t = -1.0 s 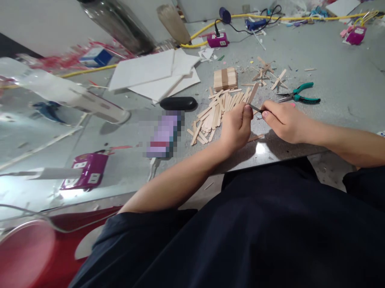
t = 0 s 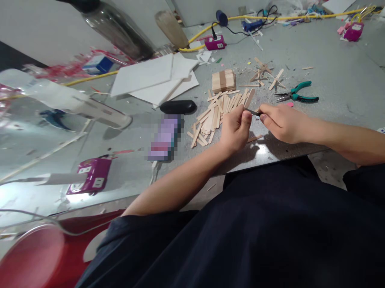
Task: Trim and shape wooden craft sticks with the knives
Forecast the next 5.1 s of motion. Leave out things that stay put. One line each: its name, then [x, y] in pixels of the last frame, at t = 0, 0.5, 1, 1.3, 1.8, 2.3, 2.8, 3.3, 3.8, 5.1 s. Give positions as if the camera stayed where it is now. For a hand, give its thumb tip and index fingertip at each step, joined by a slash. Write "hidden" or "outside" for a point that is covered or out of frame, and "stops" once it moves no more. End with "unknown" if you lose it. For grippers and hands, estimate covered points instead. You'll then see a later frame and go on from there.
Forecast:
blue utility knife: [263, 116] [263, 115] [263, 116] [262, 116] [266, 98] [287, 126] [270, 126] [263, 123] [263, 122] [291, 134]
wooden craft stick piece: [248, 102] [247, 102] [245, 105] [243, 106] [249, 101] [258, 121] stops
left hand: [248, 110]/[243, 125] [246, 111]/[244, 123] [247, 111]/[247, 123] [248, 111]/[244, 121] [249, 98]/[251, 110] [251, 123]/[248, 128] [251, 127]/[249, 129] stops
right hand: [256, 118]/[260, 124] [258, 118]/[259, 122] [259, 119]/[259, 120] [260, 119]/[258, 117] [259, 98]/[261, 106] [263, 117]/[271, 124] [265, 123]/[264, 122] [264, 120]/[262, 119] [266, 118]/[262, 119] [260, 120]/[256, 120]

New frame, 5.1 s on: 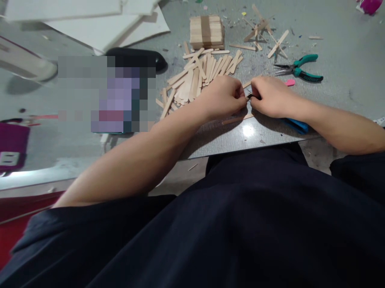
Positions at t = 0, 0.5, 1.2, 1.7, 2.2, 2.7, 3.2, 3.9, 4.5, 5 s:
right hand: [254, 97]/[248, 97] [253, 97]/[248, 98] [255, 97]/[249, 100] [256, 101]/[254, 100] [255, 100]/[255, 98] [254, 99]/[254, 99] [253, 100]/[253, 102] [252, 99]/[251, 101] [254, 101]/[255, 100] [256, 97]/[259, 97]

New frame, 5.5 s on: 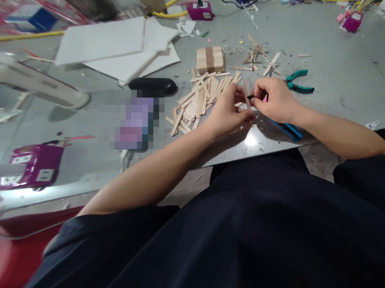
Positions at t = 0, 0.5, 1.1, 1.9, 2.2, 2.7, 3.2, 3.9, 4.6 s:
blue utility knife: [281, 123] [287, 120] [287, 126] [289, 127] [288, 127] [288, 129] [287, 130] [288, 127] [289, 127]
wooden craft stick piece: [247, 99] [250, 109] [251, 112] [251, 112] [251, 112] [249, 116] stops
left hand: [255, 115]/[244, 98] [250, 99]/[243, 101] [247, 104]/[246, 101] [247, 104]/[248, 105] [249, 105]/[248, 105] [246, 119]/[242, 118] [248, 116]/[244, 118] stops
right hand: [245, 106]/[258, 100] [256, 109]/[262, 107] [256, 111]/[259, 110] [253, 114]/[255, 115] [255, 114]/[258, 114] [257, 119]/[261, 117] [255, 123]/[259, 120] [258, 126]/[260, 119] [261, 126]/[261, 119]

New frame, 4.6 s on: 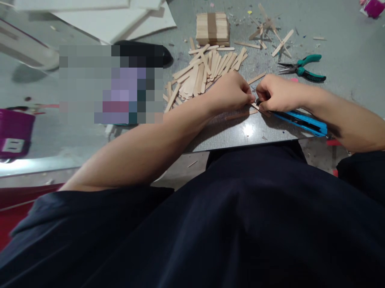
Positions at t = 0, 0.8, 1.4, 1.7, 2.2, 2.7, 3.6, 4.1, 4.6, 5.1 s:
blue utility knife: [294, 118] [290, 118] [284, 114] [288, 112] [290, 109] [290, 109] [291, 112] stops
wooden craft stick piece: [254, 105] [254, 98] [252, 79] [253, 82] [254, 81] [253, 82] [254, 82] [255, 84] [256, 93] [256, 93]
left hand: [251, 101]/[246, 104] [259, 85]/[247, 96] [262, 94]/[259, 79] [261, 98]/[260, 83] [262, 98]/[262, 80] [261, 100]/[258, 85] [253, 100]/[260, 89] [250, 94]/[258, 89] [251, 96]/[258, 100] [252, 101]/[259, 105]
right hand: [264, 115]/[264, 107] [258, 106]/[265, 97] [254, 92]/[267, 89] [257, 92]/[265, 92] [252, 94]/[268, 87] [254, 93]/[270, 87] [257, 94]/[269, 90] [259, 92]/[270, 91] [261, 95]/[267, 97] [259, 100]/[266, 98]

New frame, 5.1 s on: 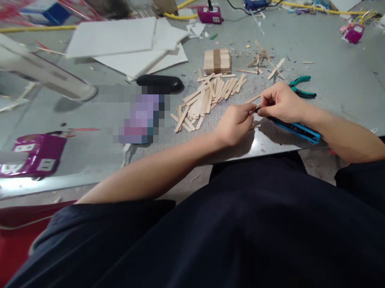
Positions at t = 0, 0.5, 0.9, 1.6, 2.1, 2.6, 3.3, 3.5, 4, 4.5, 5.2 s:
blue utility knife: [289, 126] [287, 125] [284, 122] [282, 123] [282, 123] [282, 121] [271, 100] [272, 103] [286, 94] [274, 84] [278, 105]
wooden craft stick piece: [254, 110] [253, 104] [253, 99] [253, 97] [253, 100] [254, 100] [253, 101] [255, 105] [255, 109] [255, 114] [249, 105]
left hand: [251, 118]/[258, 120] [255, 111]/[260, 107] [258, 106]/[260, 102] [258, 104]/[260, 94] [258, 106]/[264, 98] [263, 110]/[261, 101] [263, 109]/[255, 99] [258, 100]/[250, 103] [252, 99]/[246, 97] [248, 110]/[247, 105] [247, 111]/[242, 112]
right hand: [257, 116]/[264, 114] [249, 112]/[264, 108] [249, 108]/[262, 105] [243, 106]/[264, 103] [243, 108]/[262, 107] [245, 110]/[259, 109] [257, 103]/[259, 107] [257, 108]/[258, 113] [269, 66]/[283, 81] [260, 75]/[266, 80] [257, 112]/[270, 110]

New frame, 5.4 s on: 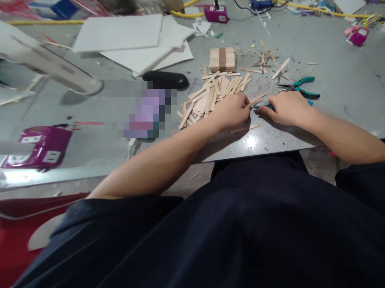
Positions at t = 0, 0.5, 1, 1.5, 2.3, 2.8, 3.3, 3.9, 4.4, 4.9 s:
blue utility knife: [282, 106] [280, 103] [280, 104] [280, 105] [279, 104] [280, 105] [279, 105] [281, 103] [283, 99] [284, 97]
wooden craft stick piece: [254, 103] [254, 102] [255, 104] [255, 104] [254, 105] [254, 105] [254, 104] [254, 99] [254, 93] [255, 91]
left hand: [247, 110]/[247, 111] [247, 109]/[245, 112] [246, 107]/[248, 114] [247, 108]/[248, 114] [247, 108]/[248, 114] [246, 110]/[247, 117] [246, 110]/[246, 118] [246, 105]/[246, 112] [248, 102]/[249, 107] [250, 102]/[248, 104]
right hand: [255, 109]/[270, 113] [255, 108]/[267, 110] [256, 109]/[268, 109] [257, 109]/[268, 110] [255, 111]/[267, 111] [255, 110]/[268, 109] [255, 110]/[266, 111] [256, 105]/[267, 104] [258, 101]/[270, 98] [256, 99]/[269, 96]

